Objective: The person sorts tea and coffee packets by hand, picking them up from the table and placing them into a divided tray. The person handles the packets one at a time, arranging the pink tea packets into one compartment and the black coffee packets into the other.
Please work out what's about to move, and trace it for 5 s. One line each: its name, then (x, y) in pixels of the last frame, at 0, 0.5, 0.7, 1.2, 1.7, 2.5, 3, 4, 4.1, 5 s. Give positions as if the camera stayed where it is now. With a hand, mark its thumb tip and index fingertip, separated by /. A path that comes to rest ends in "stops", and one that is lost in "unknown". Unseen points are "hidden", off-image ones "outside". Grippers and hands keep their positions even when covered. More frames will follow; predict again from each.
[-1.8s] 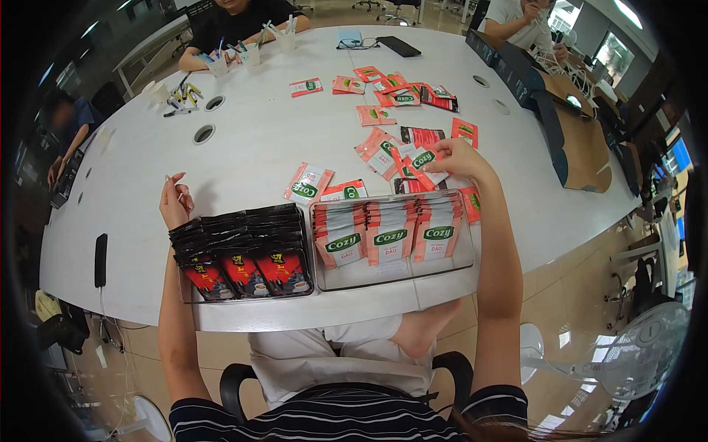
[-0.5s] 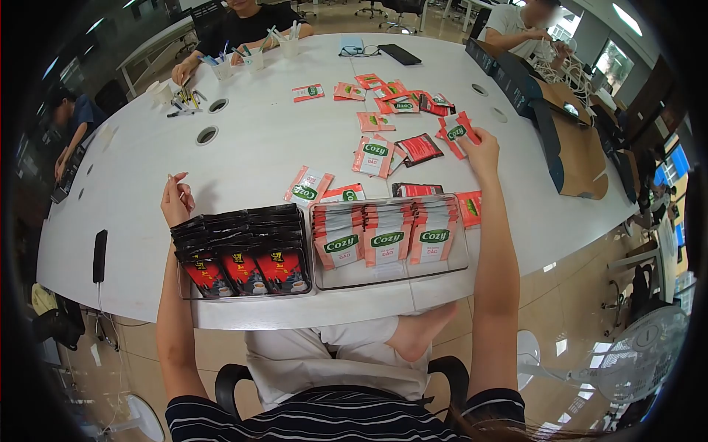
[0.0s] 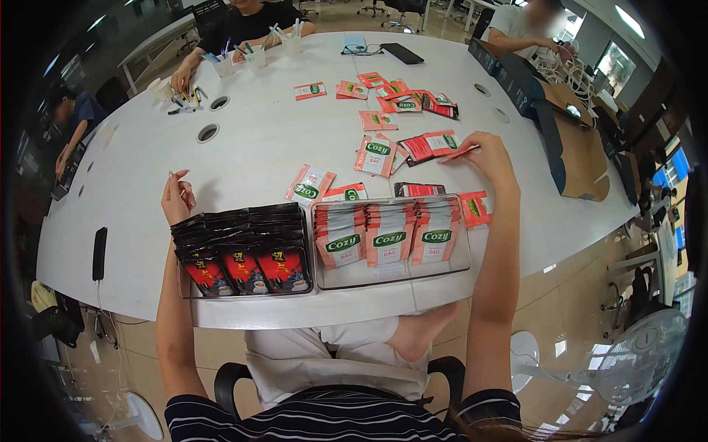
pink Cozy tea packet: (459, 152) (448, 137) (441, 135) (454, 115) (437, 131) (335, 245) (327, 267) hidden hidden (314, 274)
pink Cozy tea packet: (442, 143) (441, 145) (436, 146) (432, 135) (352, 269) (241, 296) (230, 262) (240, 261) (249, 261) (429, 254)
pink Cozy tea packet: hidden hidden hidden hidden hidden (246, 246) (243, 238) (253, 233) (253, 237) (278, 238)
right hand: (464, 154)/(464, 150) (448, 138)/(456, 137) (439, 143)/(446, 139) (455, 120)/(455, 119) (442, 139)/(437, 118) (344, 238)/(353, 212) (347, 273)/(345, 246) (307, 268)/(322, 244) (311, 257)/(326, 243) (459, 240)/(458, 226)

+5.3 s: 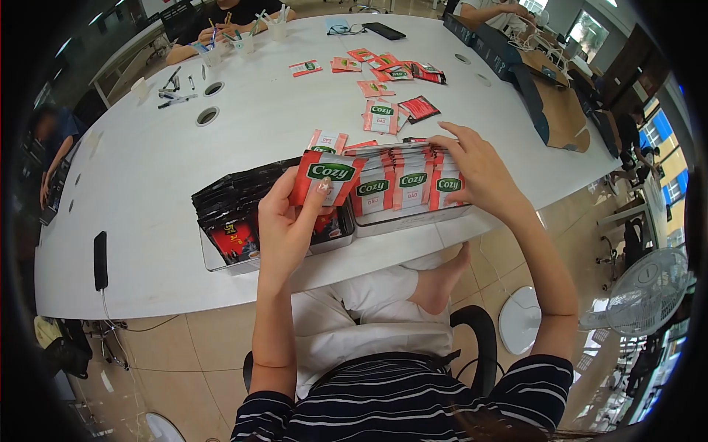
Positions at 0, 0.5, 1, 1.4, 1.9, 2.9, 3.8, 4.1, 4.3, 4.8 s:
pink Cozy tea packet: (326, 179) (331, 174) (339, 182) (420, 185) (416, 196) stops
pink Cozy tea packet: (478, 156) (478, 156) (478, 156) (478, 156) (478, 156) (478, 156) (478, 155) (479, 156) (475, 155) (481, 141)
left hand: (324, 182)/(325, 168) (329, 188)/(328, 167) (339, 197)/(338, 173) (341, 198)/(339, 171) (340, 199)/(340, 173) (341, 199)/(341, 176) (345, 199)/(345, 176) (348, 200)/(349, 178) (348, 199)/(348, 176) (376, 226)/(383, 217)
right hand: (454, 195)/(436, 138) (455, 190)/(431, 130) (359, 185)/(359, 161) (436, 183)/(442, 165) (420, 200)/(397, 144) (455, 195)/(446, 189) (485, 155)/(482, 146) (473, 169)/(474, 145) (479, 160)/(476, 146) (484, 148)/(480, 140)

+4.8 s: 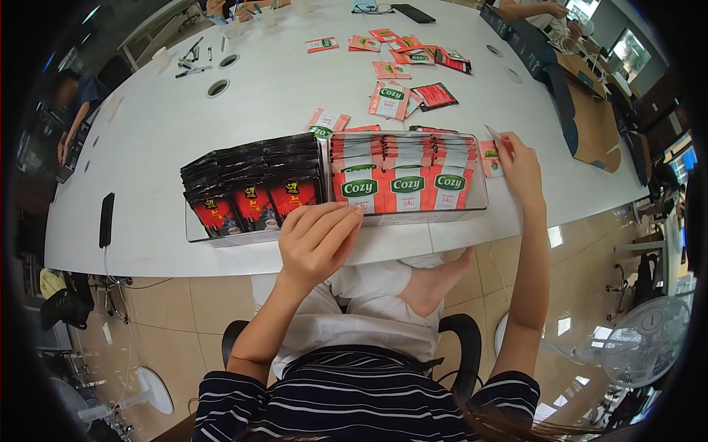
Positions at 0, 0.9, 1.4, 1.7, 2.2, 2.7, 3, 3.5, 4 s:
pink Cozy tea packet: (498, 140) (485, 122) stops
pink Cozy tea packet: (490, 159) (485, 159) (444, 92) (386, 93) (394, 94) (389, 79) (390, 56) (340, 162) (312, 186)
pink Cozy tea packet: (389, 99) (389, 99) (389, 99) (385, 101) (394, 99) (392, 88) (380, 89) (337, 200) (427, 160)
pink Cozy tea packet: hidden hidden hidden hidden hidden hidden hidden (299, 180) (313, 208)
left hand: (352, 219)/(358, 211) (351, 220)/(357, 211) (354, 222)/(356, 211) (353, 224)/(357, 211) (353, 226)/(358, 213) (353, 227)/(355, 215) (345, 226)/(347, 206) (291, 183)/(306, 150) (295, 223)/(264, 195)
right hand: (500, 148)/(498, 139) (478, 163)/(481, 148) (451, 100)/(443, 84) (390, 112)/(379, 88) (402, 107)/(387, 90) (399, 95)/(402, 86) (396, 90)/(387, 74) (368, 198)/(311, 165) (424, 174)/(432, 146)

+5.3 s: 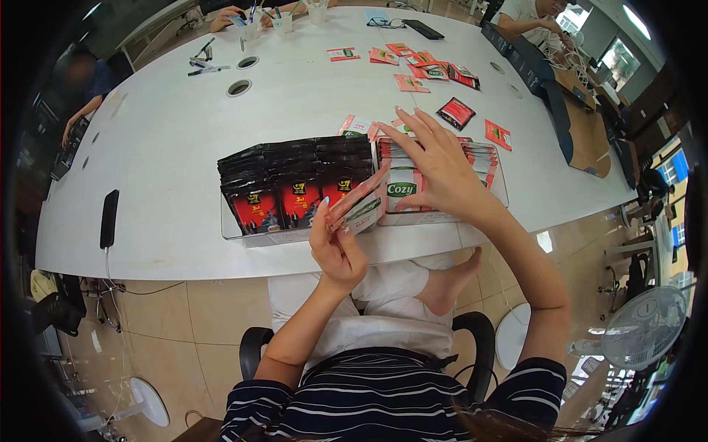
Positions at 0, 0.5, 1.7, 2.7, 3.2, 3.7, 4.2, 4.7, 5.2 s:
pink Cozy tea packet: (357, 196) (360, 198) (447, 192) stops
pink Cozy tea packet: (363, 211) (363, 215) (399, 208) (477, 192) stops
black and red coffee packet: (456, 113) (456, 113) (456, 113) (456, 113) (456, 113) (456, 113) (456, 113) (450, 111) (468, 100)
left hand: (341, 228)/(311, 206) (343, 229)/(313, 204) (384, 232)/(401, 216) outside unknown
right hand: (404, 200)/(386, 127) (412, 206)/(404, 158) (451, 197)/(461, 175) (482, 194)/(474, 146) (484, 199)/(483, 142) (496, 188)/(505, 155) (502, 160)/(496, 142) (445, 124)/(449, 102) (463, 108)/(466, 107)

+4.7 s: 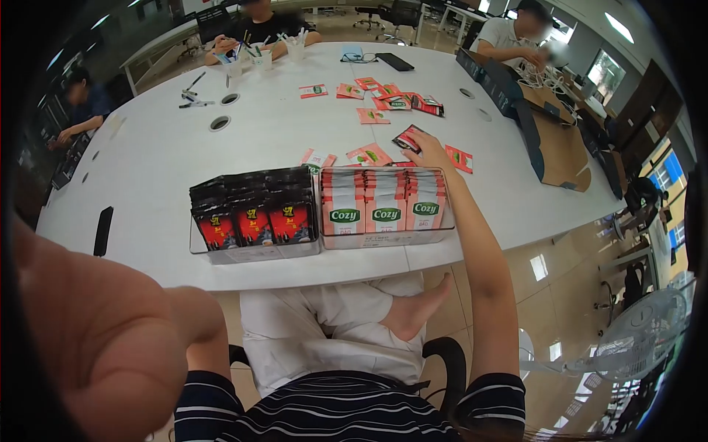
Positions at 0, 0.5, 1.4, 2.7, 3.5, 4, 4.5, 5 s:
black and red coffee packet: (409, 139) (428, 127) (418, 105) (400, 141) (292, 126) (199, 181) (169, 199) (154, 228)
black and red coffee packet: (428, 106) (428, 106) (417, 102) (398, 142) (309, 129) (215, 163) (183, 179) (163, 208)
black and red coffee packet: hidden (408, 165) (408, 165) (401, 145) (325, 168) (244, 197) (225, 192) (201, 233)
left hand: (112, 265)/(72, 266) (344, 247)/(358, 234) (346, 245)/(356, 234) (341, 249)/(353, 229) (268, 162)/(269, 142) (205, 186)/(215, 181) (176, 204)/(184, 199) (160, 229)/(165, 224)
right hand: (404, 153)/(408, 131) (423, 136)/(427, 135) (418, 113)/(420, 99) (411, 154)/(401, 126) (307, 128)/(303, 123) (228, 153)/(236, 163) (240, 177)/(240, 173) (225, 237)/(208, 213)

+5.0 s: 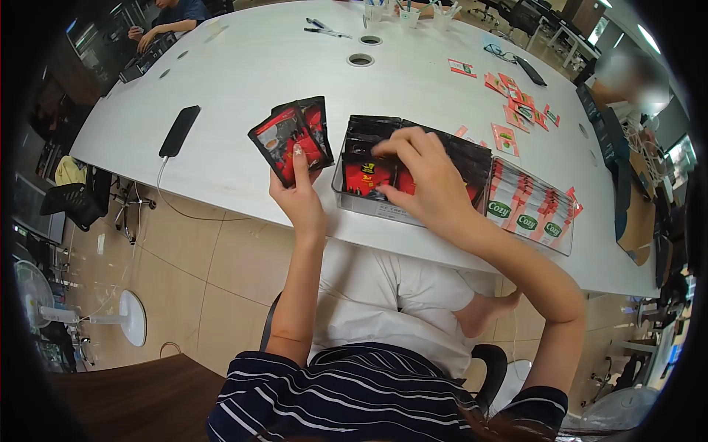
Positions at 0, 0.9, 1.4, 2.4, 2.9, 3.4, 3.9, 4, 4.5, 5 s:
black and red coffee packet: (285, 145) (303, 143) (273, 158) (293, 164) (306, 161) (319, 150) (382, 139) (440, 116) (478, 184) (459, 194)
black and red coffee packet: (313, 126) (328, 126) (308, 137) (421, 187) (417, 187) stops
left hand: (295, 148)/(298, 144) (311, 146)/(317, 143) (286, 167)/(298, 154) (307, 170)/(316, 148) (319, 169)/(330, 157) (333, 159)/(339, 154) (356, 181)/(328, 125) (357, 173)/(328, 123) (364, 165)/(340, 123) (365, 167)/(344, 122)
right hand: (389, 188)/(387, 155) (378, 193)/(364, 109) (347, 159)/(359, 139) (427, 200)/(428, 173) (416, 199)/(413, 113) (389, 155)/(390, 111) (409, 135)/(413, 119) (464, 109)/(469, 92) (473, 179)/(482, 165) (454, 209)/(454, 126)

